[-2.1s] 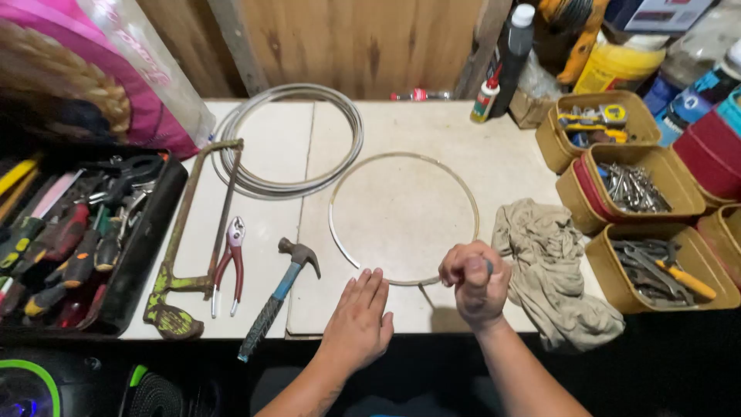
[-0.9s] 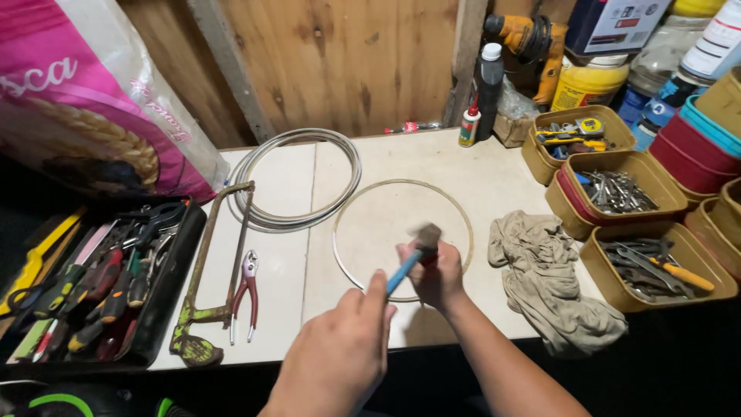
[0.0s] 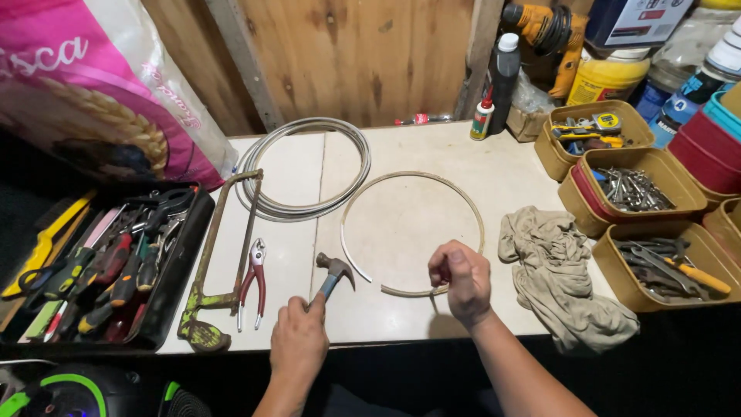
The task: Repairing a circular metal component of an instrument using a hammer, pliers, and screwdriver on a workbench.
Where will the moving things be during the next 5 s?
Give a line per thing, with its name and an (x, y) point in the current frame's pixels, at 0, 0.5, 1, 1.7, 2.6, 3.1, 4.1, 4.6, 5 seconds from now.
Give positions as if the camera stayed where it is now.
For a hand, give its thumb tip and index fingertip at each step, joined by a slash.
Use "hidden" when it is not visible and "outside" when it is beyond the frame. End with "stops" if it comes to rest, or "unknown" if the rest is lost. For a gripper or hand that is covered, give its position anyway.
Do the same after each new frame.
claw hammer with blue handle: (322, 298) (258, 271) stops
red-handled pliers: (255, 276) (255, 276) (255, 276) (255, 276) (256, 276) (261, 264) (366, 349) stops
red-handled screwdriver: (448, 276) (442, 277) (438, 269) (438, 269) (454, 276) (460, 277) (470, 272) stops
thin split metal ring: (412, 233) (411, 234) (406, 230) (400, 227) (401, 240) (401, 240) (383, 258) stops
left hand: (315, 319)/(320, 293) (407, 329)/(397, 296) (407, 329)/(398, 293) (381, 292)/(381, 278) (269, 311)/(253, 304) (262, 288)/(265, 293) (337, 385)/(347, 357) (344, 380)/(344, 355) (345, 377)/(345, 359)
right hand: (453, 249)/(432, 268) (445, 258)/(424, 270) (436, 245)/(432, 278) (437, 253)/(434, 281) (455, 246)/(454, 274) (463, 251)/(461, 278) (471, 253)/(470, 276) (470, 253)/(468, 277) (463, 257)/(463, 282)

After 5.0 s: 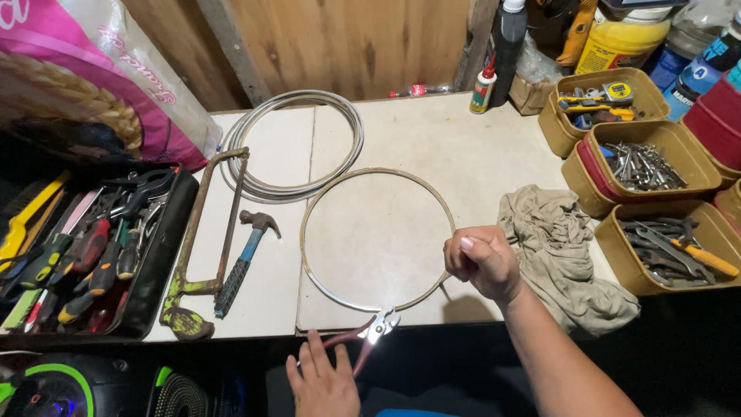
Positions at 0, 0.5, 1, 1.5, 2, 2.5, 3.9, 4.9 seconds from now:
red-handled pliers: (362, 336) (366, 329) (376, 326) (371, 323) (371, 321) (371, 325) (357, 339) (291, 288)
thin split metal ring: (379, 240) (378, 240) (371, 244) (368, 244) (369, 243) (370, 244) (413, 233) (413, 233)
left hand: (339, 363)/(339, 345) (340, 355)/(342, 336) (343, 362)/(355, 323) (340, 363)/(356, 320) (340, 360)/(355, 321) (336, 362)/(354, 320) (359, 339)/(337, 344) (239, 278)/(239, 267)
right hand: (462, 244)/(461, 270) (470, 242)/(463, 266) (483, 226)/(469, 252) (461, 241)/(463, 270) (453, 247)/(467, 275) (510, 233)/(501, 256) (504, 232)/(493, 252) (476, 226)/(468, 247)

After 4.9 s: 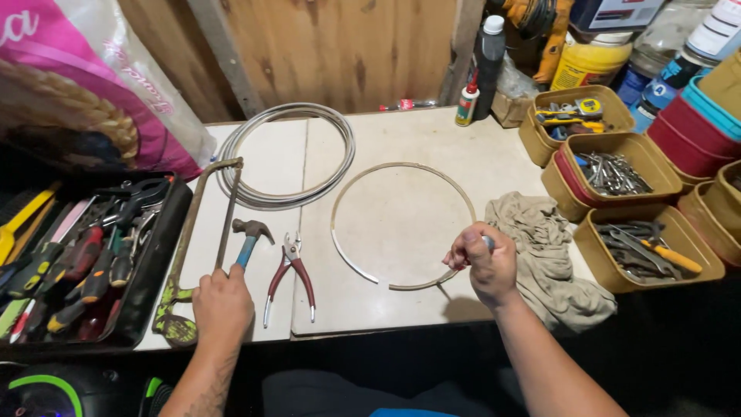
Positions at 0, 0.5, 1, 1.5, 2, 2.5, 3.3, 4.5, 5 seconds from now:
claw hammer with blue handle: (239, 266) (305, 229) (407, 239) (342, 237) (256, 284) (257, 293) stops
red-handled pliers: (291, 269) (291, 269) (291, 269) (291, 269) (291, 269) (291, 273) (350, 284) (437, 282) hidden
red-handled screwdriver: (465, 258) (463, 239) (454, 232) (459, 235) (464, 256) (472, 262) (471, 255) stops
thin split metal ring: (404, 226) (404, 226) (404, 226) (404, 226) (404, 226) (404, 226) (404, 226) (433, 228) (439, 219)
left hand: (234, 284)/(235, 274) (305, 252)/(301, 219) (397, 279)/(401, 237) (339, 271)/(337, 234) (292, 297)/(283, 276) (327, 293)/(292, 278) (327, 313)/(326, 315) (385, 298)/(369, 280) (397, 296)/(381, 287)
right hand: (465, 228)/(458, 248) (439, 222)/(442, 239) (431, 223)/(448, 242) (434, 219)/(444, 238) (472, 223)/(457, 244) (498, 231)/(484, 246) (479, 221)/(467, 243) (468, 219)/(455, 243) (471, 218)/(456, 240)

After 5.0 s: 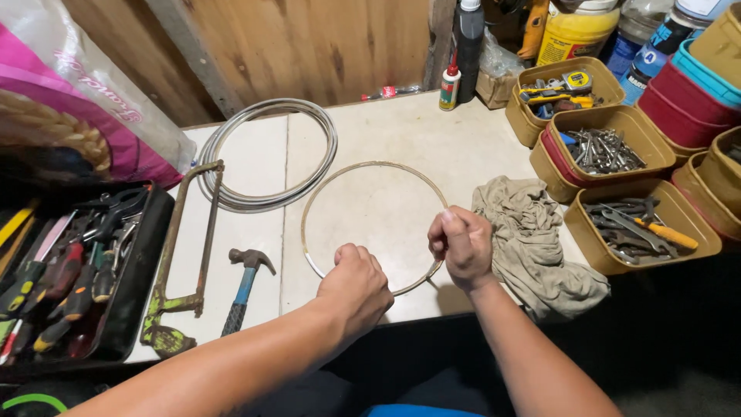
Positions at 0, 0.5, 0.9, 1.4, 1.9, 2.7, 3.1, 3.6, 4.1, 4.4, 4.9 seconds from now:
red-handled pliers: hidden hidden hidden (351, 298) (325, 287) (315, 283) (310, 275) (273, 268) (250, 198) (255, 178) (270, 192)
red-handled screwdriver: (448, 247) (442, 249) (441, 249) (439, 254) (445, 257) (454, 264) stops
thin split metal ring: (375, 228) (368, 222) (365, 227) (366, 233) (374, 230) (371, 234) (370, 234) (364, 228) (361, 217) stops
left hand: (376, 295)/(360, 287) (375, 286)/(360, 286) (371, 286)/(358, 287) (367, 276)/(362, 270) (365, 248)/(357, 221) (370, 266)/(375, 220) (367, 267)/(372, 221) (366, 267)/(375, 251) stops
right hand: (445, 211)/(432, 234) (425, 232)/(436, 266) (422, 246)/(436, 268) (423, 231)/(422, 264) (443, 223)/(433, 251) (467, 228)/(455, 251) (465, 230)/(453, 253) (458, 238)/(449, 268) (454, 235)/(449, 266) (462, 237)/(459, 269) (452, 257)/(462, 275)

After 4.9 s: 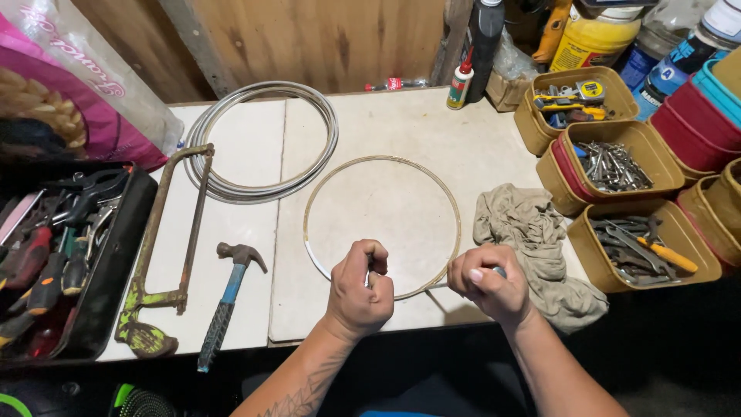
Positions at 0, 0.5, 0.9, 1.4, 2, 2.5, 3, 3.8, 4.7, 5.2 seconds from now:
right hand: (467, 273)/(475, 291) (502, 256)/(496, 275) (492, 263)/(487, 280) (476, 264)/(470, 294) (477, 274)/(481, 292) (510, 271)/(507, 285) (500, 272)/(493, 286) (464, 292)/(471, 302) (513, 267)/(487, 286) (477, 265)/(473, 297)

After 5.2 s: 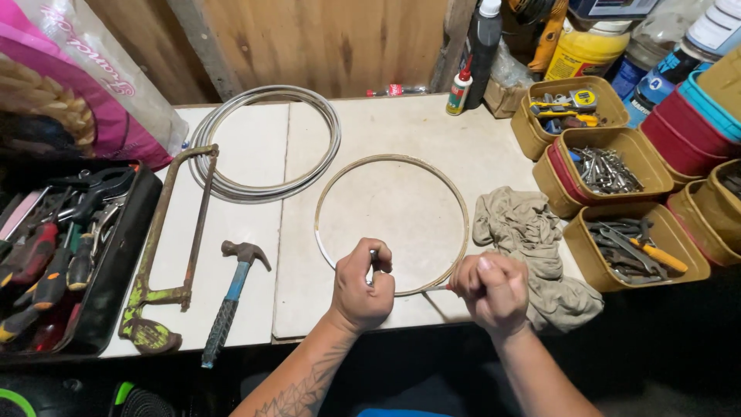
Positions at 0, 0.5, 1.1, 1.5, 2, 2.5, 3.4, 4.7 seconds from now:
right hand: (482, 260)/(478, 291) (469, 266)/(470, 290) (502, 257)/(495, 280) (473, 255)/(469, 280) (481, 260)/(474, 282) (446, 292)/(460, 307) (493, 263)/(488, 281) (484, 267)/(483, 288)

